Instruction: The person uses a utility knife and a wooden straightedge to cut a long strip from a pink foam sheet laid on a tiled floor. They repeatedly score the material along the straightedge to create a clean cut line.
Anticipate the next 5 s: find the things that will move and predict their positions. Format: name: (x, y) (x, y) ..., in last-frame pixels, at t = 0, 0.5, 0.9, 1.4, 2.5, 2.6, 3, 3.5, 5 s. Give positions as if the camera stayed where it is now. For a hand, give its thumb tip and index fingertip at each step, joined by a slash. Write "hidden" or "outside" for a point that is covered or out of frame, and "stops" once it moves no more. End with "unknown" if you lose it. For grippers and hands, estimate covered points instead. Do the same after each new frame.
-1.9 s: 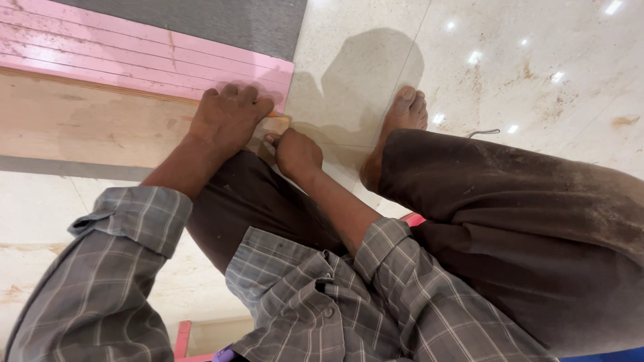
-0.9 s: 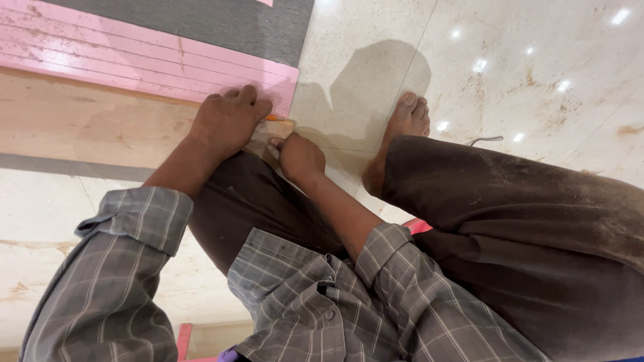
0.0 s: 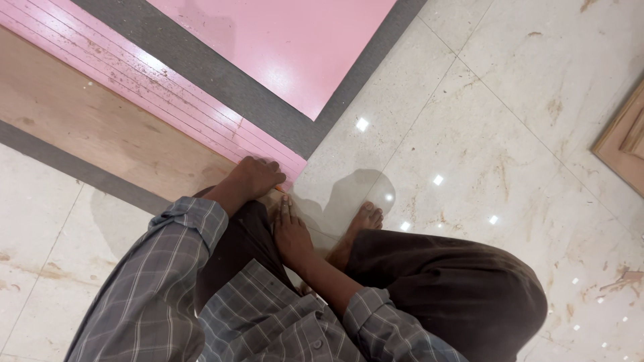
orange utility knife: (279, 188) (235, 161) (278, 185) (280, 190) (281, 187) (280, 186) (252, 172) (282, 187) (280, 186)
left hand: (272, 181)/(275, 179) (231, 156)/(237, 152) (269, 178)/(276, 174) (275, 181)/(278, 181) (274, 181)/(278, 179) (274, 180)/(278, 178) (246, 164)/(252, 161) (275, 182)/(279, 179) (275, 178)/(279, 178)

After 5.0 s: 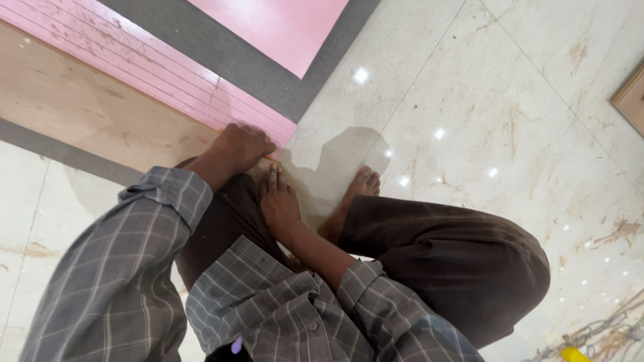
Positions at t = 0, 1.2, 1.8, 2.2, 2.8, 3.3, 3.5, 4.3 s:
orange utility knife: (269, 157) (260, 130) (171, 19) outside (208, 107) (214, 122) (221, 119) (243, 131)
long wooden straightedge plank: (96, 111) (96, 111) (96, 111) (96, 111) (96, 111) (112, 185) (137, 196) (184, 209)
small wooden block: hidden hidden outside outside (190, 116) (207, 127) (213, 131) (237, 147)
left hand: (263, 148)/(267, 147) (253, 136)/(245, 130) (110, 87)/(45, 76) (101, 84)/(43, 73) (111, 90)/(54, 80) (177, 158)/(133, 174) (190, 171)/(158, 187) (199, 191)/(197, 194)
right hand: (267, 194)/(268, 175) (260, 149)/(264, 130) (183, 33)/(169, 9) outside (207, 116)/(205, 100) (221, 135)/(225, 120) (223, 133)/(228, 119) (240, 143)/(241, 131)

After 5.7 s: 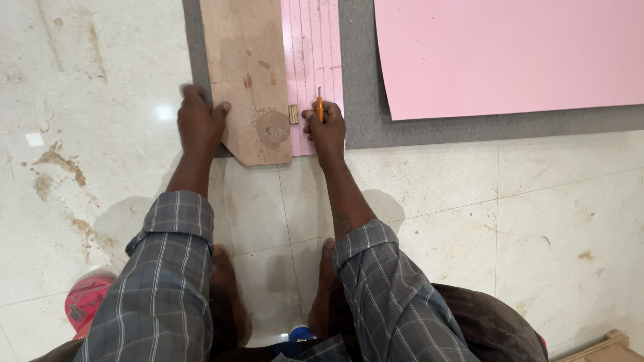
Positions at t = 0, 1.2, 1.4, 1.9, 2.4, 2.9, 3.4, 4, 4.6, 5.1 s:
long wooden straightedge plank: (249, 80) (248, 81) (249, 81) (250, 80) (252, 82) (255, 81) (257, 81) (260, 80) outside outside
left hand: (230, 105)/(204, 95) (259, 126)/(209, 100) (263, 129)/(211, 103) (263, 130)/(212, 104) (264, 130)/(211, 106) (264, 130)/(211, 105) (264, 129)/(211, 104) (265, 129)/(212, 105) (261, 125)/(257, 77) (266, 131)/(259, 82)

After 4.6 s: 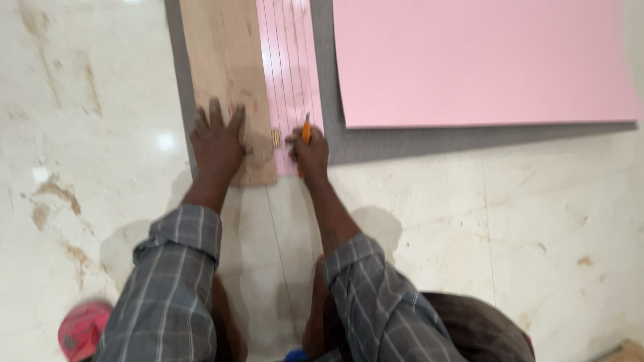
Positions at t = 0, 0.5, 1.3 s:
orange utility knife: (306, 134) (295, 139) (340, 147)
right hand: (294, 137)/(295, 132) (289, 143)/(293, 140) (367, 123)/(361, 123)

